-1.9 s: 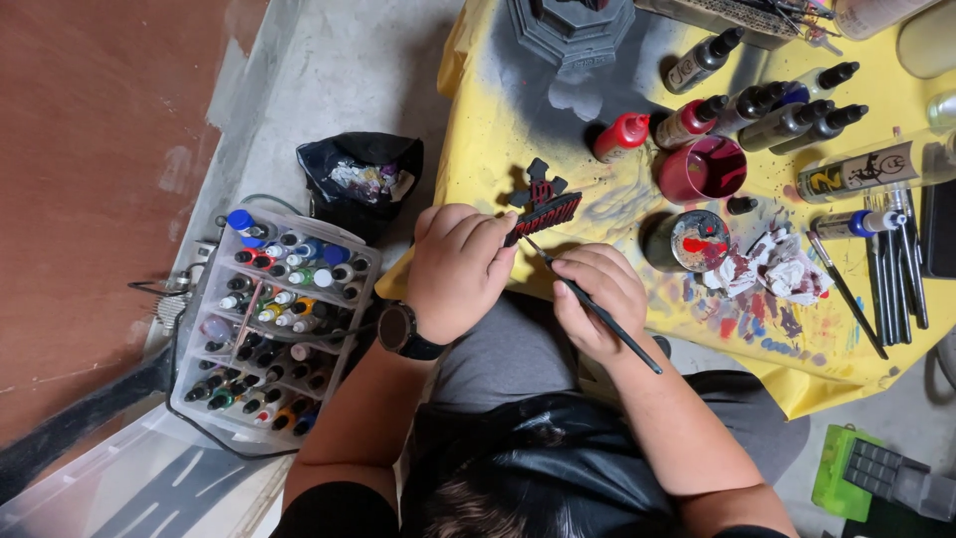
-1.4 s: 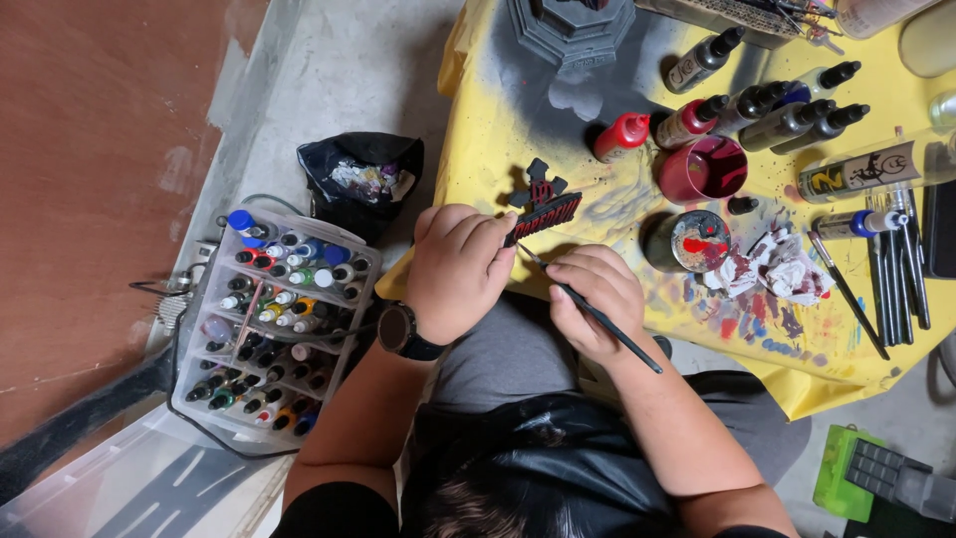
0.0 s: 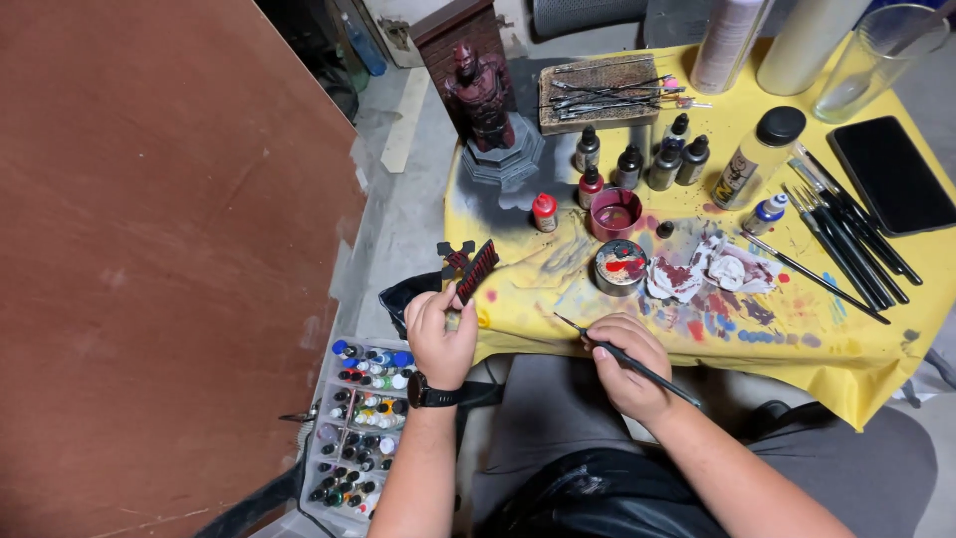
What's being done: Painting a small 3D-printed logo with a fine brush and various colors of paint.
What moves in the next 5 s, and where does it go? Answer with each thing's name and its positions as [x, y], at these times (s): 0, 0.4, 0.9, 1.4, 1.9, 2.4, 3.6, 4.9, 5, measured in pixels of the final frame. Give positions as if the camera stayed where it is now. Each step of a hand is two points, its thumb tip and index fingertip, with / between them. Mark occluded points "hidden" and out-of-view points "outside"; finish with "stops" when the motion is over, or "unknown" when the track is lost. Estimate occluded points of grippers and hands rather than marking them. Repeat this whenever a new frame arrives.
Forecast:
Daredevil cross logo: [468, 267] [486, 278] [494, 281] [495, 283] [450, 211] [489, 162] [495, 266] stops
fine dark-handled paintbrush: [629, 362] [659, 374] [665, 377] [668, 377] [659, 391] [666, 398] [803, 321] stops
left hand: [465, 301]/[452, 287] [482, 310]/[468, 293] [489, 313]/[476, 296] [489, 313]/[478, 300] [442, 243]/[437, 232] [472, 199]/[470, 180] [488, 304]/[462, 277] [722, 331]/[719, 307] [721, 336]/[720, 310]
right hand: [596, 344]/[588, 334] [622, 355]/[615, 344] [629, 357]/[624, 347] [632, 358]/[630, 351] [621, 375]/[620, 366] [633, 384]/[628, 376] [770, 302]/[775, 293] stops

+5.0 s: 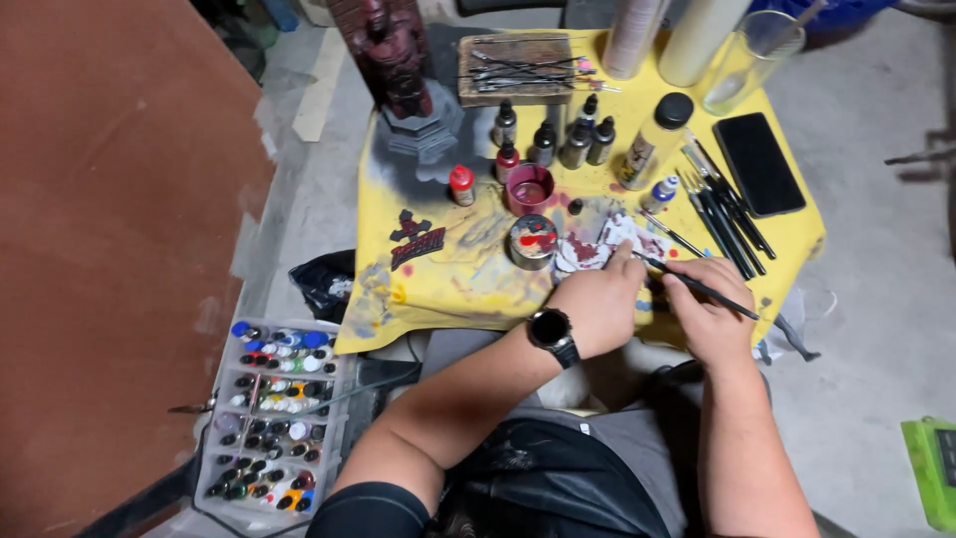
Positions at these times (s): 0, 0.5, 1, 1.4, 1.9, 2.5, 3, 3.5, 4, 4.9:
fine dark-handled paintbrush: [693, 284] [694, 288] [775, 312] [786, 338] [737, 312] [729, 293] [705, 279] [697, 282] [698, 283] [590, 193]
bright red paint bottle: [462, 185] [462, 185] [462, 185] [462, 185] [462, 185] [462, 185] [462, 185] [462, 185] [459, 184] [480, 264]
left hand: [625, 305]/[625, 281] [621, 304]/[623, 286] [621, 299]/[621, 275] [602, 327]/[617, 319] [451, 309]/[448, 308] [466, 280]/[477, 282] [501, 275]/[493, 262] [458, 221]/[453, 204] [467, 198]/[461, 172] [484, 274]/[489, 239]
right hand: [669, 273]/[670, 264] [668, 275]/[675, 269] [750, 298]/[756, 291] [766, 325]/[771, 315] [723, 308]/[730, 301] [715, 292]/[716, 284] [698, 281]/[692, 276] [680, 281]/[678, 278] [684, 280]/[676, 275] [582, 209]/[591, 209]

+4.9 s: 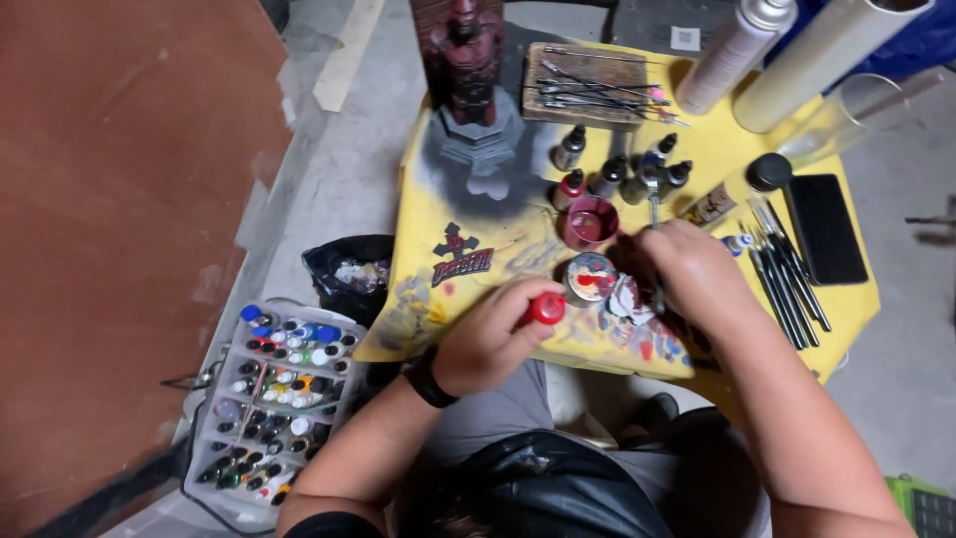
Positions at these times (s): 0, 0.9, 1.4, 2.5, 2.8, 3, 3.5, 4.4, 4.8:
fine dark-handled paintbrush: [654, 239] [669, 397] [643, 390] [622, 357] [624, 299] [597, 149] [665, 162] [644, 407] [648, 423]
bright red paint bottle: [542, 309] [569, 413] [576, 408] [568, 366] [537, 288] [503, 180] [553, 167] [554, 184] [554, 184]
dark red paint bottle: [568, 191] [568, 191] [568, 191] [568, 191] [568, 191] [565, 190] [602, 183] [579, 401] [594, 436]
black bottle cap: [626, 244] [610, 407] [617, 403] [596, 362] [564, 277] [522, 161] [560, 154] [562, 167] [562, 167]
black bottle cap: [575, 178] [575, 178] [575, 178] [575, 178] [575, 178] [588, 176] [629, 172] [611, 403] [622, 438]
left hand: [550, 324]/[560, 286] [575, 387]/[603, 420] [588, 420]/[599, 391] [588, 383]/[576, 346] [553, 305]/[551, 260] [516, 192]/[512, 157] [560, 188]/[550, 155] [586, 420]/[584, 376] [592, 454]/[605, 425]
right hand: [643, 254]/[652, 255] [651, 433]/[649, 427] [615, 420]/[626, 396] [592, 373]/[597, 360] [579, 281]/[580, 259] [573, 192]/[583, 168] [622, 181]/[631, 152] [618, 412]/[623, 410] [619, 456]/[622, 427]

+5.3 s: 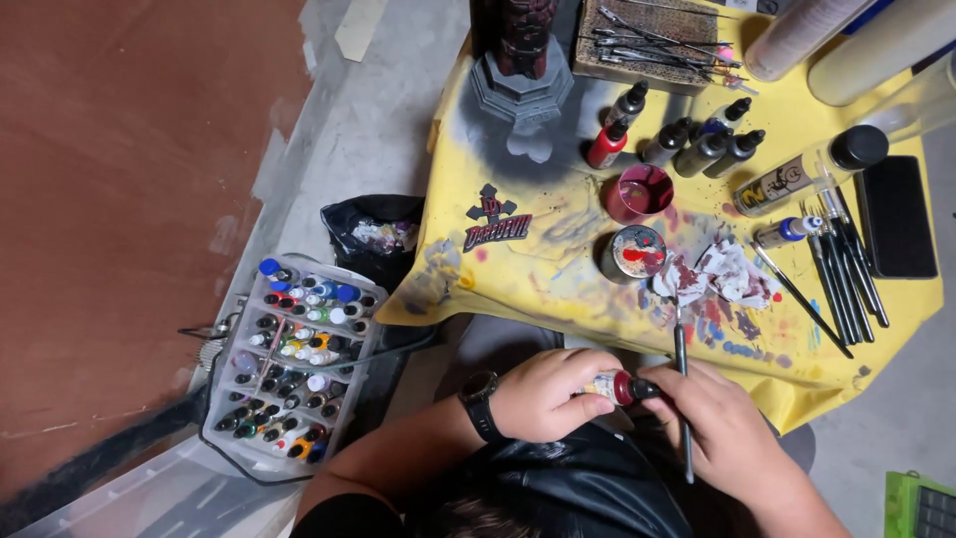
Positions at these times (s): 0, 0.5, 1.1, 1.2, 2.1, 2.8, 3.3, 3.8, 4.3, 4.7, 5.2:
fine dark-handled paintbrush: [683, 389] [680, 377] [718, 244] [711, 230] [777, 330] [781, 330] [782, 337] [707, 246] [762, 304] [792, 354] [757, 377]
dark red paint bottle: [605, 387] [603, 373] [559, 328] [554, 318] [630, 242] [652, 245] [651, 245] [609, 236] [647, 276] [639, 357] [663, 362]
black bottle cap: [642, 389] [645, 378] [684, 246] [683, 241] [715, 236] [715, 236] [715, 236] [695, 235] [704, 284] [716, 357] [711, 365]
left hand: [610, 405]/[620, 372] [604, 391]/[614, 358] [563, 345]/[575, 307] [559, 337]/[565, 294] [628, 236]/[641, 227] [649, 230]/[667, 223] [646, 231]/[665, 224] [613, 247]/[624, 214] [650, 290]/[668, 250] [648, 330]/[672, 377] [657, 366]/[677, 353]
right hand: [648, 404]/[642, 382] [630, 413]/[644, 358] [718, 252]/[702, 244] [714, 241]/[699, 240] [750, 311]/[758, 305] [754, 312]/[759, 308] [753, 313]/[755, 307] [705, 249]/[698, 242] [689, 297]/[711, 293] [736, 370]/[738, 370] [715, 384]/[704, 346]

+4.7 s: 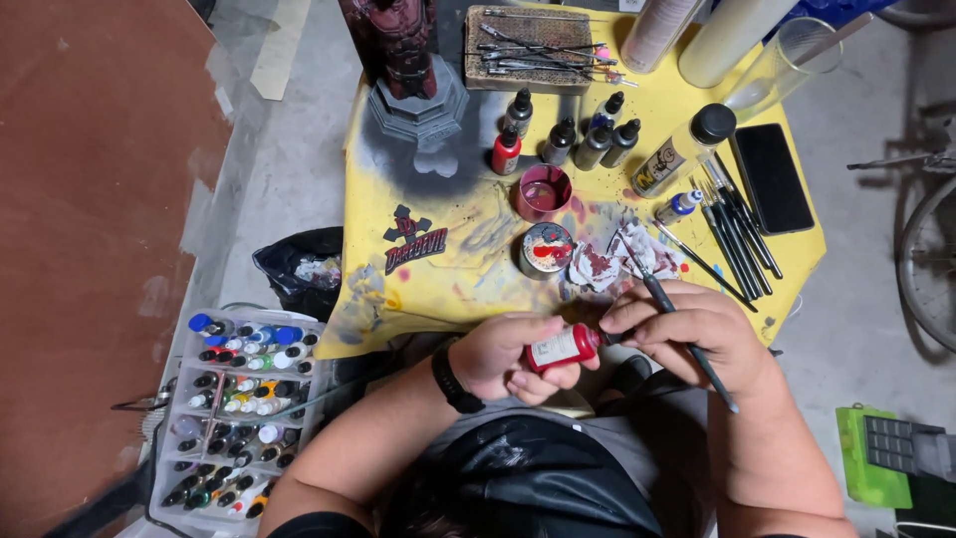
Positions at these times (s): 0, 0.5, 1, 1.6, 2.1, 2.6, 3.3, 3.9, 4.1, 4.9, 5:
Daredevil cross logo: [412, 239] [412, 239] [412, 239] [412, 239] [415, 240] [421, 251] [450, 288] [449, 297] stops
fine dark-handled paintbrush: [675, 321] [659, 348] [649, 345] [670, 223] [697, 242] [667, 280] [663, 279] [555, 308] [545, 306] stops
dark red paint bottle: [560, 348] [582, 349] [573, 343] [623, 210] [607, 208] stops
black bottle cap: [606, 336] [615, 344] [612, 340] [648, 200] [618, 196] stops
left hand: [561, 321]/[590, 362] [576, 354]/[594, 338] [572, 359]/[578, 317] [405, 278]/[374, 230] [400, 267]/[377, 220] [412, 270]/[397, 235] [434, 307]/[421, 275] [428, 312]/[417, 268] stops
right hand: [632, 345]/[633, 345] [625, 361]/[610, 327] [615, 354]/[612, 330] [653, 213]/[663, 207] [680, 218]/[660, 205] [639, 273]/[640, 268] [634, 270]/[635, 266] [536, 302]/[542, 296] [522, 298]/[528, 294] stops

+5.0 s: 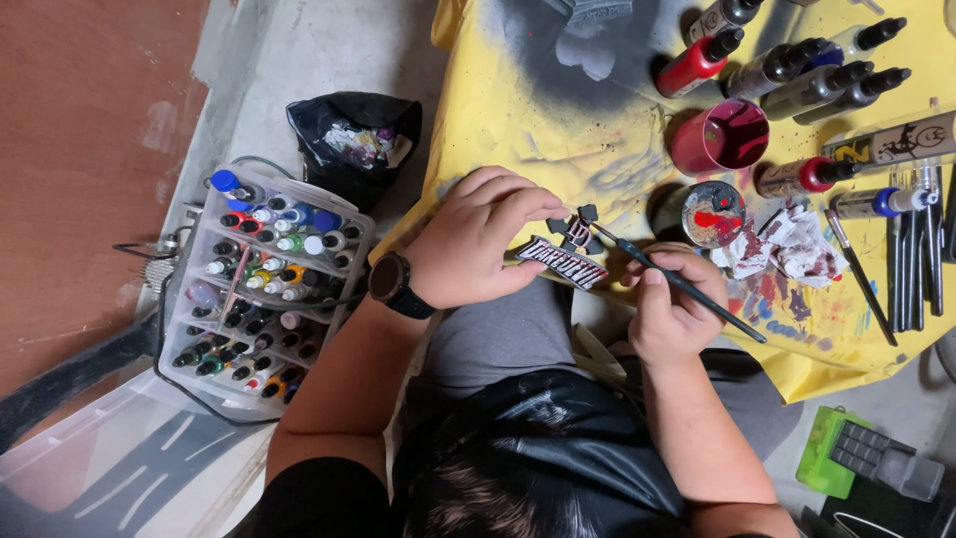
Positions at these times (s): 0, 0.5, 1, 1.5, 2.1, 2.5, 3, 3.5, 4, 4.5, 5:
fine dark-handled paintbrush: [675, 281] [672, 280] [671, 281] [673, 280] [814, 312] [826, 307] [687, 289] [675, 284] [672, 284] [669, 290] [675, 285]
right hand: [648, 263]/[654, 258] [644, 263]/[650, 258] [647, 261]/[654, 258] [649, 263]/[656, 259] [796, 294]/[803, 294] [805, 288]/[807, 290] [666, 276]/[674, 272] [647, 271]/[653, 266] [645, 272]/[652, 265] [638, 274]/[644, 268] [649, 274]/[656, 268]

